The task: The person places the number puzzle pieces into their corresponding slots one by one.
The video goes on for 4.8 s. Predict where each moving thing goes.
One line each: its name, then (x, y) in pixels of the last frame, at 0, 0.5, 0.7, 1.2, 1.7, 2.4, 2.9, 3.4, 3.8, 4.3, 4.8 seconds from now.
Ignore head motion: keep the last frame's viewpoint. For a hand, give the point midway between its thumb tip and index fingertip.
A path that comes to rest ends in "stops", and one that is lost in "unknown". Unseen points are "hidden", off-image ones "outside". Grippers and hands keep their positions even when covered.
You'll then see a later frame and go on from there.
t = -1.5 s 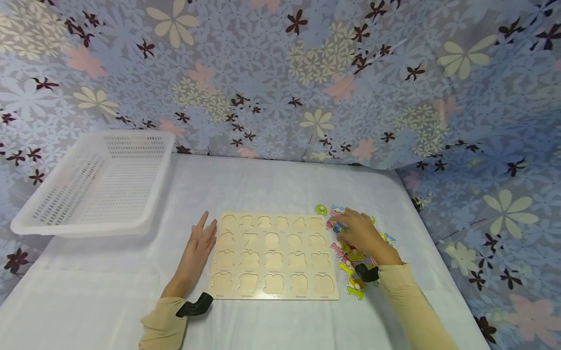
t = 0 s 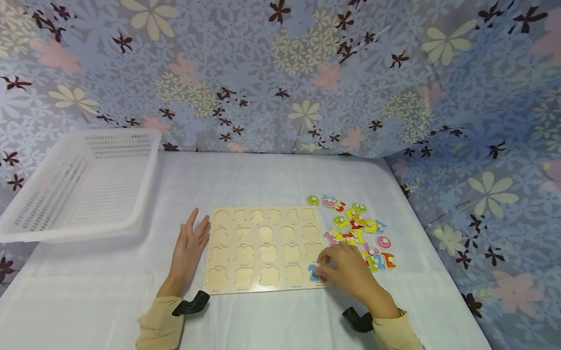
pink and yellow number 14 piece: (334, 236) (333, 236) (333, 236) (320, 243) (313, 251) (313, 251) (313, 251) (312, 251) (290, 251) stops
right hand: (326, 262) (334, 237) (334, 238) (321, 244) (313, 252) (315, 251) (315, 251) (314, 249) (293, 250) (294, 252) (326, 219)

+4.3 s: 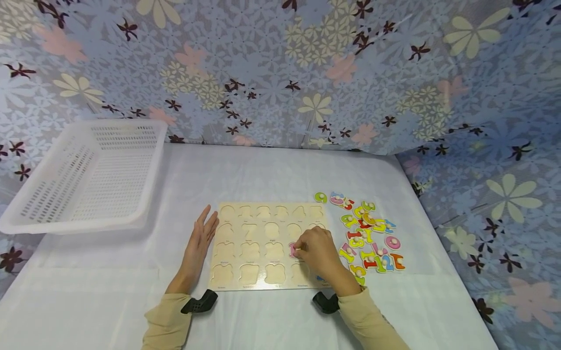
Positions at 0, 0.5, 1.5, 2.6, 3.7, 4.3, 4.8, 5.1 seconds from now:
blue and pink number 10 piece: (337, 199) (337, 199) (334, 195) (318, 231) stops
orange and red number 15 piece: (348, 204) (348, 204) (348, 204) (348, 204) (344, 203) (323, 242) (321, 249) (320, 250)
right hand: (301, 250) (335, 218) (341, 197) (323, 228) (349, 203) (328, 239) (324, 249) (324, 248)

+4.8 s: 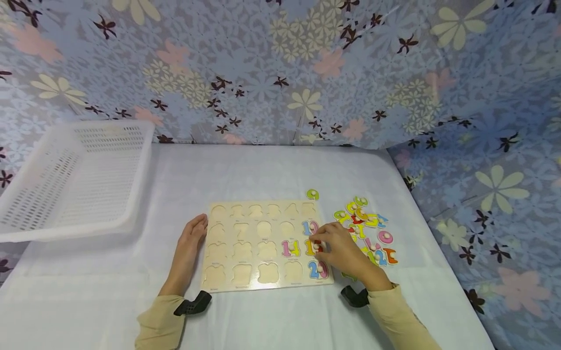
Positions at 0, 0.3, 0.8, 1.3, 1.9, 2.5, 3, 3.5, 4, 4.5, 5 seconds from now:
yellow and green number 19 piece: (342, 216) (342, 216) (342, 216) (340, 217) (334, 219) (293, 269) stops
right hand: (317, 247) (317, 246) (349, 220) (343, 218) (338, 218) (298, 267) (299, 273) (298, 273) (357, 222) (365, 213) (364, 215)

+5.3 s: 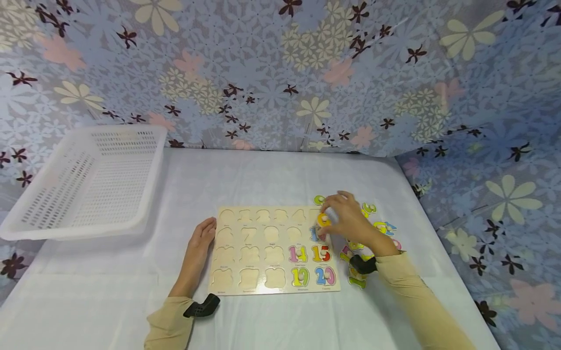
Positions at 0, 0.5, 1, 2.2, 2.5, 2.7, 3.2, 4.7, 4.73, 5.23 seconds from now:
orange-yellow number 6 piece: (323, 221) (224, 232) stops
green number 3 piece: (369, 208) (369, 208) (369, 208) (367, 208) (355, 196) (305, 199) (281, 214) stops
right hand: (328, 222) (233, 235) (232, 234) (374, 212) (357, 198) (311, 200) (286, 216) (381, 221) stops

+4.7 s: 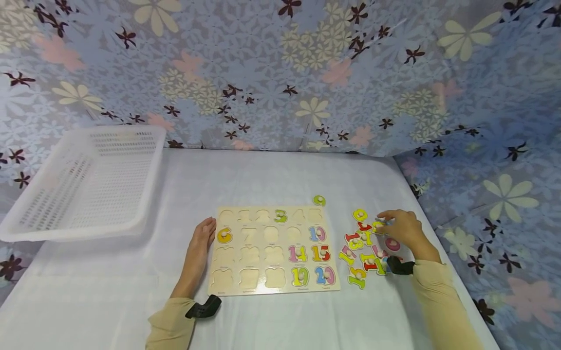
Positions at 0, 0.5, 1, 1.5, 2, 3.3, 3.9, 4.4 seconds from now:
yellow number 5 piece: (379, 227) (377, 225) (374, 221) (370, 217) (313, 216) stops

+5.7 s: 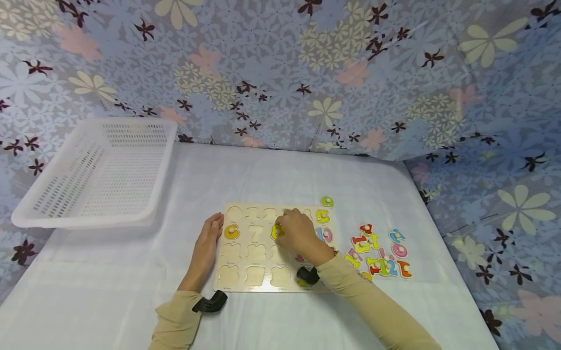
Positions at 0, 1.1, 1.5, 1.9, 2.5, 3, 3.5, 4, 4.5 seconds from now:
red and yellow number 18 piece: (361, 244) (361, 244) (363, 243) (362, 242) (299, 267) (281, 276) stops
right hand: (283, 234) (375, 233) (375, 244) (369, 244) (310, 266) (290, 276) (290, 274) (359, 253) (361, 255)

